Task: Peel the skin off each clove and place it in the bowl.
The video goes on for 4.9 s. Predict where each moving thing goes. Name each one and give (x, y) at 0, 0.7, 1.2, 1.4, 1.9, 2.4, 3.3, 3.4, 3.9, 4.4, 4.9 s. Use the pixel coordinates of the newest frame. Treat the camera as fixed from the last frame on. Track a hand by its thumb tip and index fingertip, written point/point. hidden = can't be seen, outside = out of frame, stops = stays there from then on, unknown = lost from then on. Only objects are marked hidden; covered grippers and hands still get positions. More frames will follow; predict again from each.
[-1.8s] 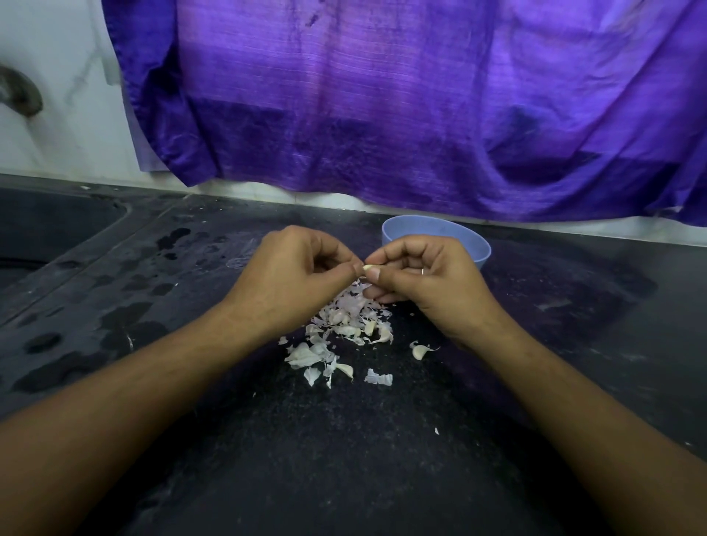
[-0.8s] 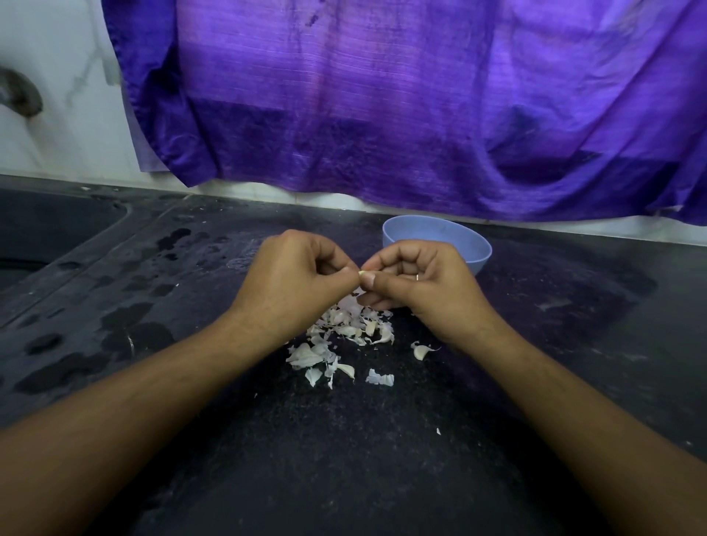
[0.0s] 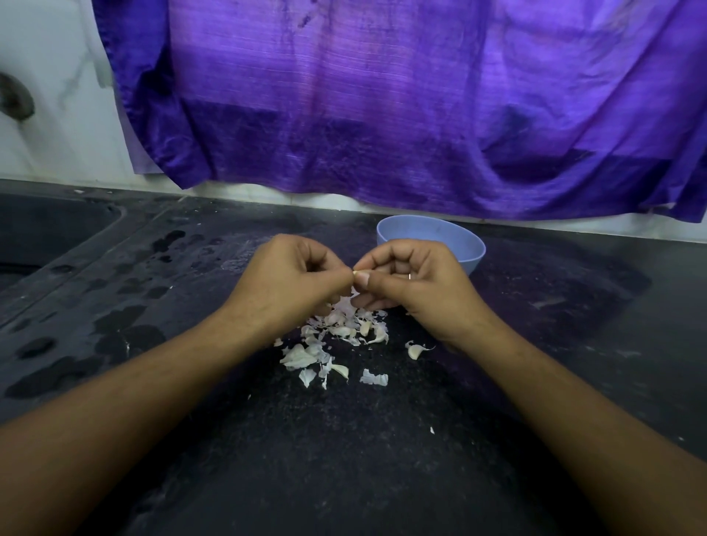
small garlic clove: (356, 273) (376, 244) (368, 257) (368, 256) (372, 257) (364, 262) (365, 250) (372, 245) (367, 254) (361, 264) (366, 258)
left hand: (356, 277)/(348, 289) (358, 275)/(356, 288) (363, 266)/(362, 262) (363, 267)/(362, 264) (362, 261)/(362, 259) (358, 269)/(361, 271) (353, 260)/(354, 268) (351, 256)/(350, 262) (364, 265)/(368, 250) (354, 261)/(353, 266) (355, 249)/(348, 262)
right hand: (360, 280)/(359, 275) (379, 250)/(372, 239) (372, 263)/(366, 252) (373, 263)/(368, 254) (375, 258)/(368, 251) (370, 268)/(368, 264) (370, 263)/(360, 257) (375, 255)/(363, 250) (368, 271)/(366, 265) (362, 280)/(356, 277) (368, 266)/(356, 267)

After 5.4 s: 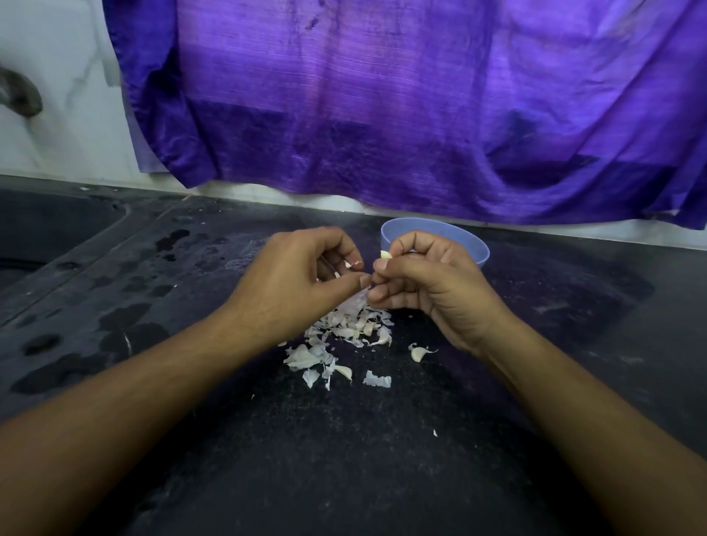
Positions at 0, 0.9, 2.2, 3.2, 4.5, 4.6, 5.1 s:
garlic clove with thin stem: (419, 354) (419, 354) (418, 354) (368, 279) (359, 258) (369, 245) (364, 261)
left hand: (369, 278)/(358, 271) (370, 275)/(369, 280) (367, 264)/(363, 295) (360, 280)/(357, 287) (348, 271)/(350, 281) (339, 269)/(339, 280) (354, 256)/(343, 273)
right hand: (375, 270)/(390, 258) (382, 246)/(383, 263) (423, 349)/(416, 336) (366, 288)/(369, 278) (366, 262)/(355, 260) (377, 250)/(364, 248) (370, 264)/(364, 262)

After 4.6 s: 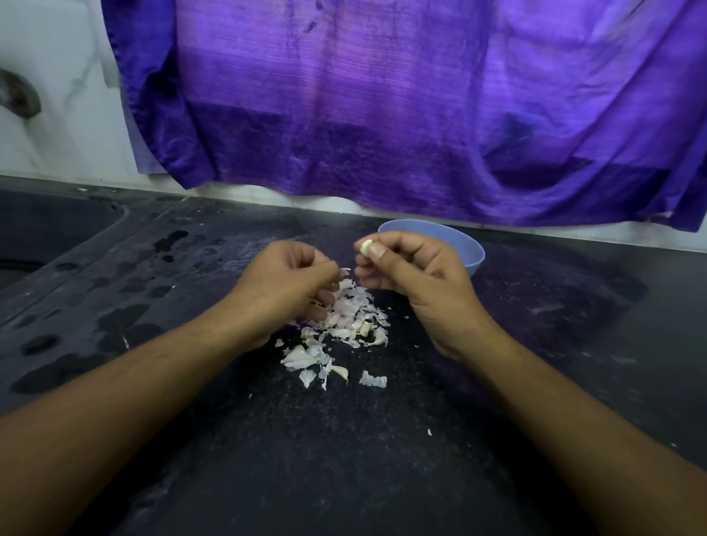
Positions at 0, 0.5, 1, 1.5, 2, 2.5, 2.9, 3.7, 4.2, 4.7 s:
garlic clove with thin stem: (366, 246) (361, 262) (360, 269) (357, 280) (354, 274) (366, 262) (358, 267) (355, 262) (349, 253) (351, 261)
left hand: (336, 271)/(336, 282) (350, 257)/(340, 275) (355, 265)/(352, 270) (346, 279)/(349, 287) (350, 278)/(353, 286) (348, 252)/(342, 273) (356, 267)/(355, 269) (358, 268)/(361, 262) (357, 260)/(350, 254) (358, 268)/(345, 264)
right hand: (374, 252)/(360, 250) (366, 265)/(361, 264) (362, 278)/(357, 267) (358, 285)/(352, 269) (356, 283)/(351, 265) (367, 267)/(364, 259) (365, 273)/(357, 263) (364, 277)/(363, 279) (358, 284)/(360, 271) (362, 276)/(359, 277)

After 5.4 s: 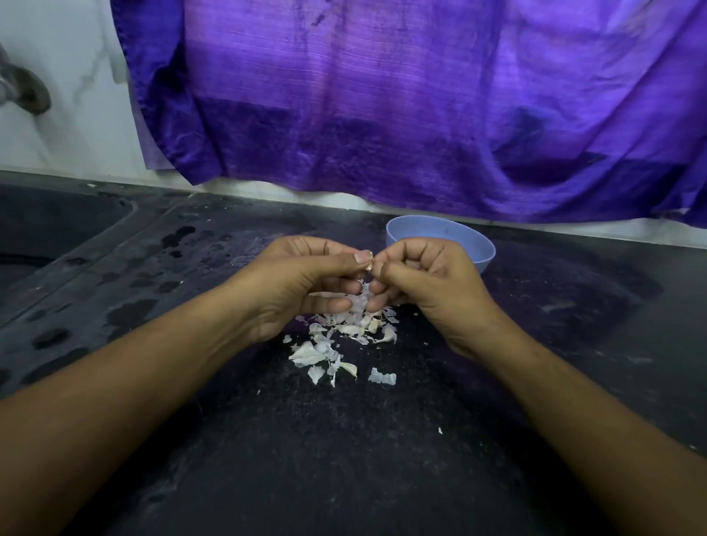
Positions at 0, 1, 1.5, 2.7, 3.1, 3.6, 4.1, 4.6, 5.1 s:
left hand: (370, 259)/(371, 264) (365, 264)/(365, 258) (362, 264)/(363, 254) (370, 252)/(366, 262) (368, 259)/(369, 262) (350, 272)/(352, 279) (354, 266)/(355, 274) (348, 254)/(356, 261) (361, 258)/(359, 263)
right hand: (376, 272)/(372, 273) (384, 268)/(388, 266) (384, 262)/(374, 252) (374, 266)/(374, 255) (379, 264)/(378, 253) (364, 277)/(365, 270) (369, 269)/(364, 260) (377, 259)/(368, 253) (375, 264)/(368, 259)

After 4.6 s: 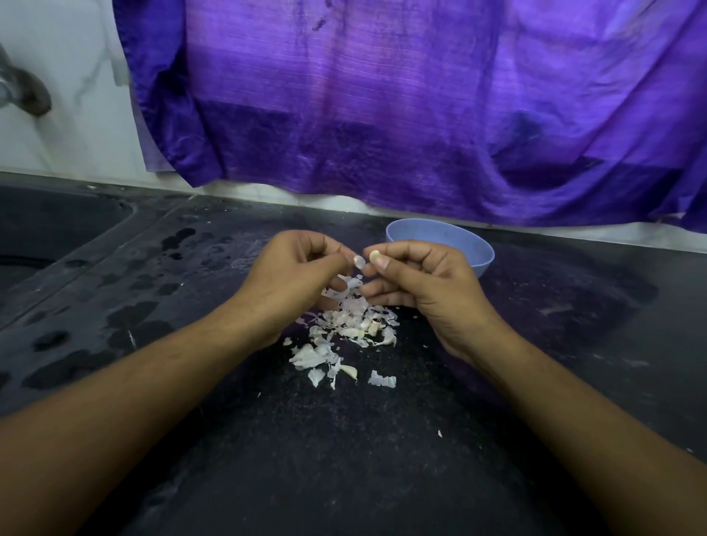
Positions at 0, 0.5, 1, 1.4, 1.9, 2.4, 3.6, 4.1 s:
garlic clove with thin stem: (374, 256) (368, 264) (369, 273) (363, 280) (367, 268) (377, 251) (373, 263) (376, 261)
left hand: (348, 257)/(356, 264) (362, 261)/(359, 266) (359, 275)/(362, 279) (355, 278)/(358, 285) (359, 274)/(360, 282) (353, 251)/(348, 274) (360, 276)/(344, 268) (363, 266)/(341, 267)
right hand: (377, 263)/(368, 256) (375, 267)/(368, 263) (372, 279)/(366, 267) (369, 284)/(360, 268) (369, 274)/(364, 265) (385, 255)/(372, 250) (373, 271)/(375, 262) (376, 267)/(377, 259)

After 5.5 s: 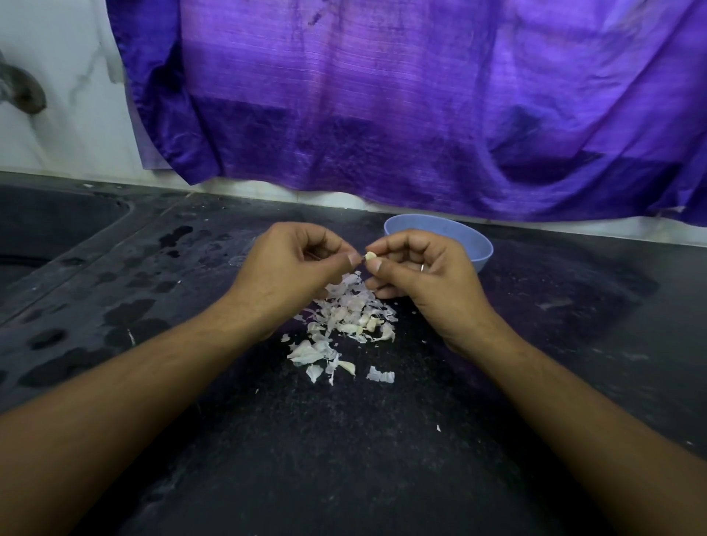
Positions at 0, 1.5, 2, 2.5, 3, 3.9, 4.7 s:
garlic clove with thin stem: (370, 256) (367, 263) (364, 262) (369, 261) (363, 276) (377, 250) (369, 262)
left hand: (358, 256)/(354, 260) (358, 263)/(359, 269) (354, 259)/(356, 268) (353, 253)/(361, 265) (354, 268)/(354, 281) (358, 270)/(343, 280) (360, 261)/(357, 270)
right hand: (371, 263)/(371, 255) (368, 273)/(367, 264) (367, 270)/(367, 256) (370, 274)/(372, 257) (366, 282)/(362, 271) (379, 256)/(373, 246) (370, 269)/(371, 258)

